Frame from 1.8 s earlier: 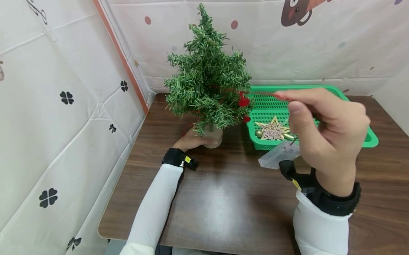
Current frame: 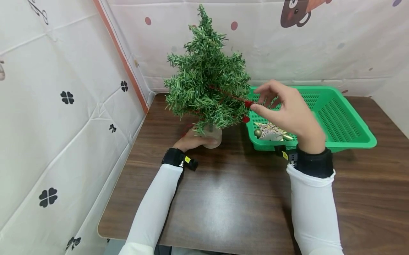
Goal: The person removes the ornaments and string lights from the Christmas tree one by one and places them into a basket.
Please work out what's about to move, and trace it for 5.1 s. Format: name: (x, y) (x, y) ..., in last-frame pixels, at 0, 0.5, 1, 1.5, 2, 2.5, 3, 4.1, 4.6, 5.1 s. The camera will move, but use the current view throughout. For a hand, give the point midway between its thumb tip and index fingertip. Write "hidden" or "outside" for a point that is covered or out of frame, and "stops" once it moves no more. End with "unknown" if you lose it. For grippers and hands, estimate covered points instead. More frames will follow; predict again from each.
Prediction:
red bell string lights with battery box: (247, 103) (234, 99) (234, 97) (230, 99) (223, 104) (218, 106) (222, 108) (212, 116) (221, 109) (218, 108)
right hand: (255, 100) (238, 100) (239, 98) (235, 103) (228, 109) (223, 111) (226, 108) (217, 122) (227, 115) (225, 114)

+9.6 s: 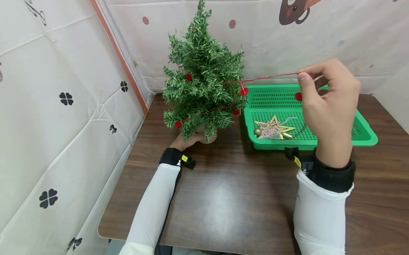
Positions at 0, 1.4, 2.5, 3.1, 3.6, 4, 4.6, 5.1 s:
red bell string lights with battery box: (243, 90) (244, 94) (244, 94) (244, 94) (242, 92) (239, 90) (236, 99) (235, 106)
right hand: (303, 70) (266, 110) (266, 118) (262, 96) (240, 88) (241, 88) (236, 99) (229, 107)

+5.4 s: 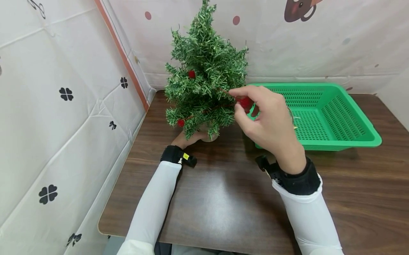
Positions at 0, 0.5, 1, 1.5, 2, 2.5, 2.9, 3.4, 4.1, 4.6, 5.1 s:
red bell string lights with battery box: (241, 103) (231, 111) (230, 108) (231, 107) (228, 108) (211, 117) (228, 104) (240, 102) stops
right hand: (234, 100) (228, 113) (225, 109) (223, 104) (221, 110) (214, 115) (259, 86) (257, 94) (284, 89) (266, 97) (280, 102)

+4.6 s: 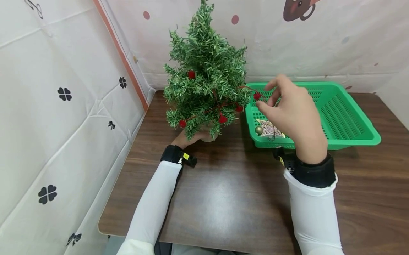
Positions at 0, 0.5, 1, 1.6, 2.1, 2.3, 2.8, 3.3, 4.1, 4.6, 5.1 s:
red bell string lights with battery box: (240, 102) (239, 102) (242, 98) (241, 100) (237, 99) (237, 99) (240, 102) (245, 98) (232, 105) (226, 106) (223, 110)
right hand: (266, 96) (280, 101) (308, 85) (288, 98) (242, 87) (244, 86) (252, 89) (263, 86) (257, 103) (256, 106) (255, 111)

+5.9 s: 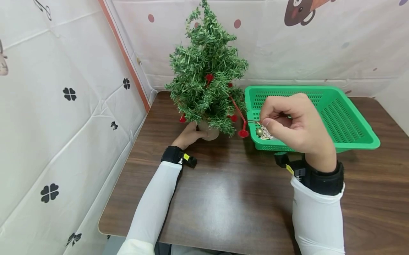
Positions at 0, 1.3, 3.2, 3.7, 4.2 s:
red bell string lights with battery box: (241, 115) (249, 111) hidden (243, 108) (245, 100)
left hand: (209, 127) (208, 119) stops
right hand: (273, 122) (292, 116) unknown

